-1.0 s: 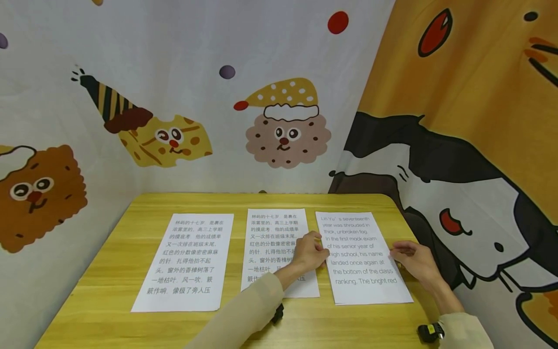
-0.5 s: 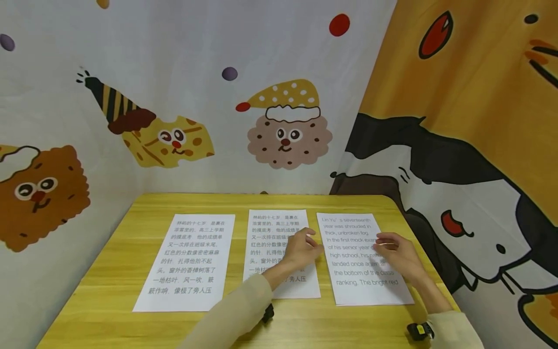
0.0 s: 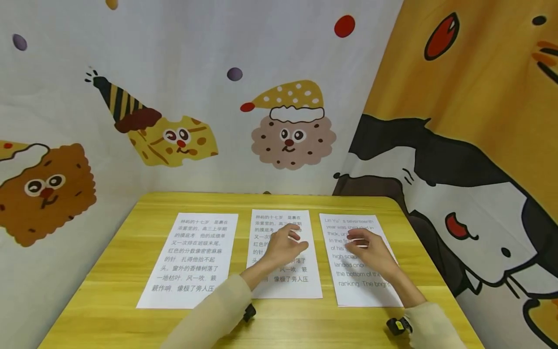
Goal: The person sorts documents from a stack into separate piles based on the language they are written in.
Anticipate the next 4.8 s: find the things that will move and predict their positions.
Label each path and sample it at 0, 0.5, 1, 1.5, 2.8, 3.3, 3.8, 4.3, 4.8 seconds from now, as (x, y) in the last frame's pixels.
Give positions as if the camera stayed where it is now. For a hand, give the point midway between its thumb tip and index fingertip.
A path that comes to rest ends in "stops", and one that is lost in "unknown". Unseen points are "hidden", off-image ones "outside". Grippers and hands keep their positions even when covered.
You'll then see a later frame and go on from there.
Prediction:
white sheet with Chinese text: (282, 252) (282, 252) (282, 252) (282, 252) (279, 255) (274, 253) (260, 252) (246, 253) (226, 257)
left hand: (306, 236) (272, 230) (253, 237) (255, 238) (251, 236) (243, 234) (229, 233) (215, 235) (194, 241)
right hand: (348, 239) (327, 241) (317, 243) (313, 245) (312, 244) (308, 241) (295, 238) (280, 240) (262, 243)

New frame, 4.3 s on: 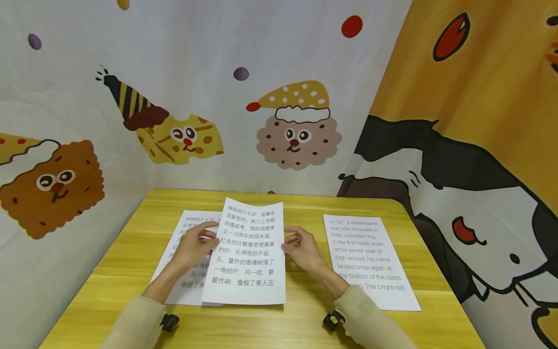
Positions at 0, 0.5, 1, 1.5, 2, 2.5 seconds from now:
white sheet with Chinese text: (249, 252) (230, 256) (211, 255) (203, 253) (198, 253) (199, 255)
left hand: (219, 233) (199, 238) (181, 236) (174, 235) (169, 235) (170, 237)
right hand: (283, 240) (265, 242) (248, 244) (238, 242) stops

